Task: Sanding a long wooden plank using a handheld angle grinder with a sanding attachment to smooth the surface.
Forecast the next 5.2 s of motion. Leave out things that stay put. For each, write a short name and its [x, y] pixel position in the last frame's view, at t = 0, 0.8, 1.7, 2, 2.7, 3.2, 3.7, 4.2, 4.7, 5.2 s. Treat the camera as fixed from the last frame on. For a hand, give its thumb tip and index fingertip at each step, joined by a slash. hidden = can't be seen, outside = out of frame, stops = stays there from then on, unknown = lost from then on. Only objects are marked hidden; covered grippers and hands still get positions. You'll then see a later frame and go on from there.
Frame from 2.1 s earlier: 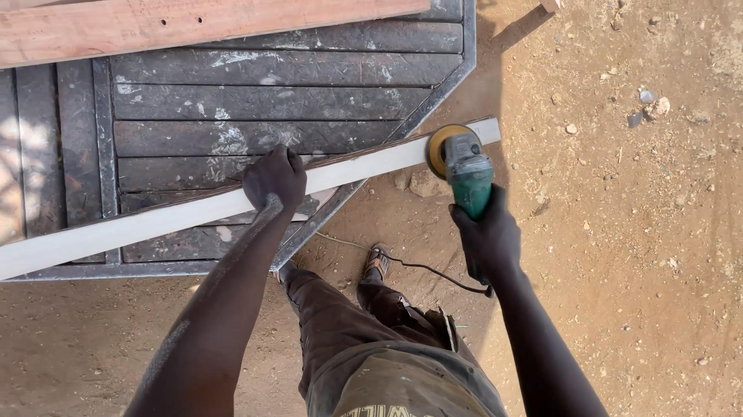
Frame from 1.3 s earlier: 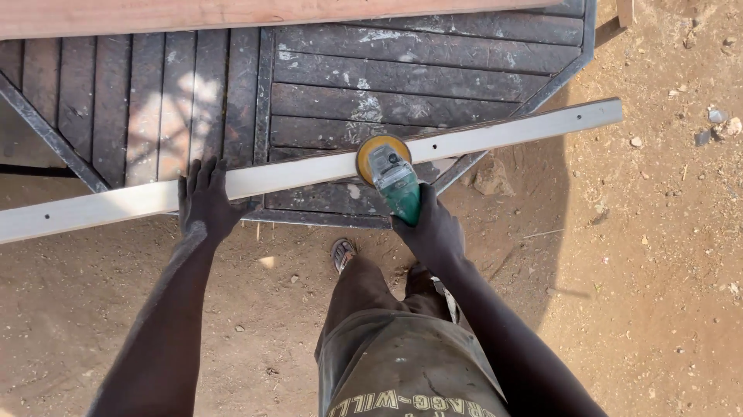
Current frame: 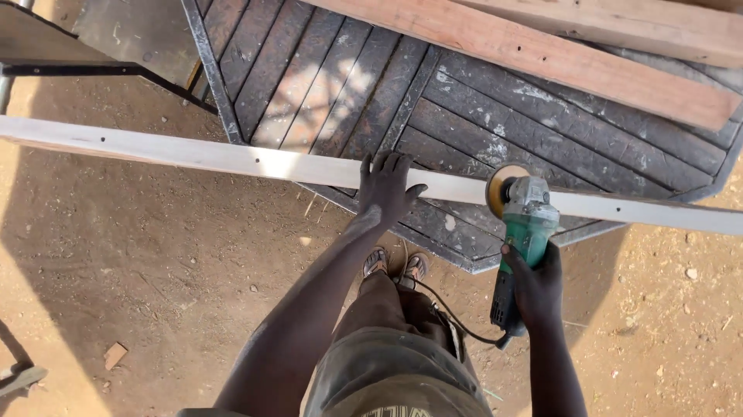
green angle grinder with yellow sanding disc: [525, 236] [309, 188] [372, 206] [359, 207] [114, 185] [94, 177] [99, 179] [211, 205] [270, 250] [219, 185]
long pale wooden plank with drilled holes: [443, 186] [298, 162] [368, 157] [408, 171] [314, 178] [325, 175] [327, 174] [347, 169] [381, 156] [361, 151]
left hand: [422, 185]/[411, 156] [31, 125]/[67, 135] [82, 135]/[114, 161] [115, 149]/[148, 169] [65, 172]/[121, 162] [84, 170]/[135, 163] [82, 170]/[135, 165] [99, 139]/[130, 146] [146, 133]/[167, 155] [187, 201]/[201, 219]
right hand: [500, 243]/[526, 243] [294, 203]/[310, 197] [346, 215]/[392, 212] [330, 214]/[376, 214] [93, 204]/[139, 184] [72, 195]/[120, 176] [76, 199]/[123, 180] [182, 216]/[230, 213] [236, 243]/[281, 260] [183, 190]/[240, 193]

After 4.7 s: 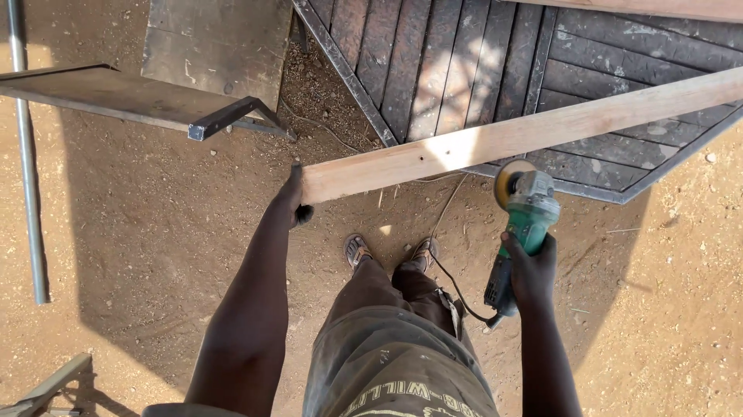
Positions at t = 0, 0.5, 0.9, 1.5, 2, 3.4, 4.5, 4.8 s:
green angle grinder with yellow sanding disc: [526, 228] [441, 188] [371, 193] [336, 212] [331, 203] [331, 224] [468, 174] [389, 199]
long pale wooden plank with drilled holes: [604, 116] [579, 115] stops
left hand: [301, 166]/[306, 184] [371, 217]/[372, 232] [359, 220]/[394, 230] [335, 253]/[351, 252] [365, 255]/[366, 253] [390, 256]/[375, 240] [495, 216]/[493, 219] [481, 211]/[488, 220]
right hand: [498, 231]/[525, 235] [418, 202]/[453, 191] [350, 219]/[386, 191] [317, 240]/[348, 217] [315, 231]/[343, 206] [317, 254]/[340, 222] [467, 195]/[485, 184] [396, 225]/[410, 202]

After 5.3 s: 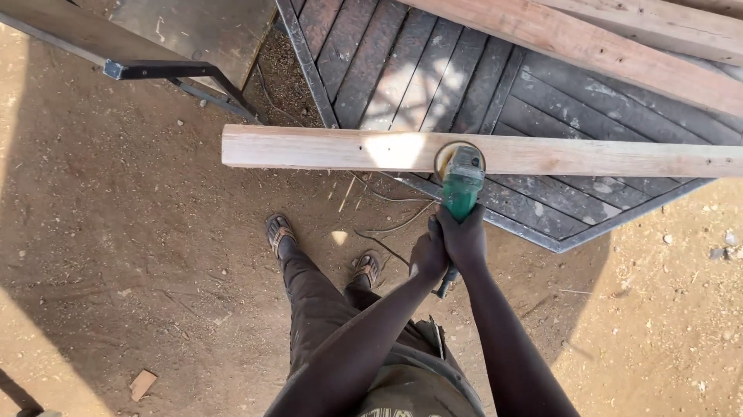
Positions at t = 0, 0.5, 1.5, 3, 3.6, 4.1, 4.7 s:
green angle grinder with yellow sanding disc: [460, 197] [373, 177] [410, 170] [355, 156] [319, 147] [285, 144] [247, 148]
left hand: [438, 223]/[446, 248] [374, 213]/[387, 235] [406, 193]/[419, 220] [361, 200]/[360, 205] [334, 198]/[327, 186] [286, 174]/[308, 196] [251, 176]/[285, 195]
right hand: [440, 205]/[467, 208] [350, 191]/[383, 186] [392, 180]/[421, 183] [320, 166]/[358, 168] [275, 162]/[320, 159] [244, 157]/[293, 155] [208, 162]/[261, 153]

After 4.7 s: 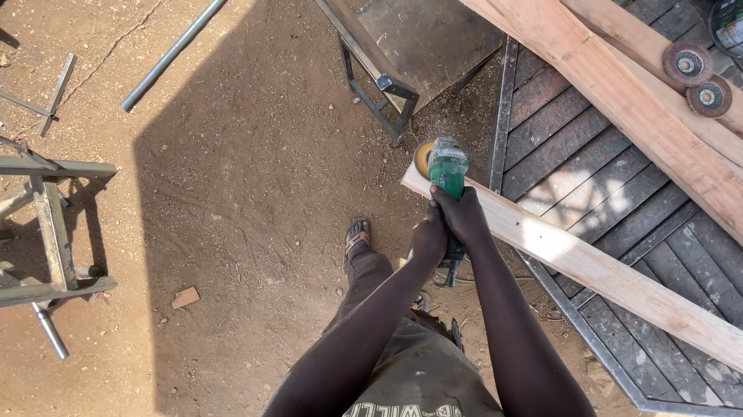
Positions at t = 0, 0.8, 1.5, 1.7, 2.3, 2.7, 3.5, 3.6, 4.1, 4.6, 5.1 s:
green angle grinder with yellow sanding disc: [447, 185] [577, 269] [519, 223] [490, 199] [473, 186] [547, 234] [552, 267] [517, 256] [596, 314] [606, 310] [488, 244]
left hand: [438, 209]/[445, 233] [553, 301]/[546, 290] [517, 258]/[513, 262] [491, 237]/[485, 232] [481, 229]/[471, 212] [532, 286]/[526, 263] [541, 304]/[527, 311] [526, 304]/[513, 311] [573, 344]/[559, 354] [566, 325]/[551, 334] [496, 290]/[485, 287]
right hand: [424, 186]/[452, 193] [568, 265]/[582, 279] [501, 221]/[519, 228] [470, 199]/[492, 201] [456, 187]/[479, 188] [537, 235]/[557, 246] [550, 278]/[569, 283] [520, 274]/[540, 271] [595, 320]/[611, 329] [603, 316]/[615, 329] [493, 264]/[512, 256]

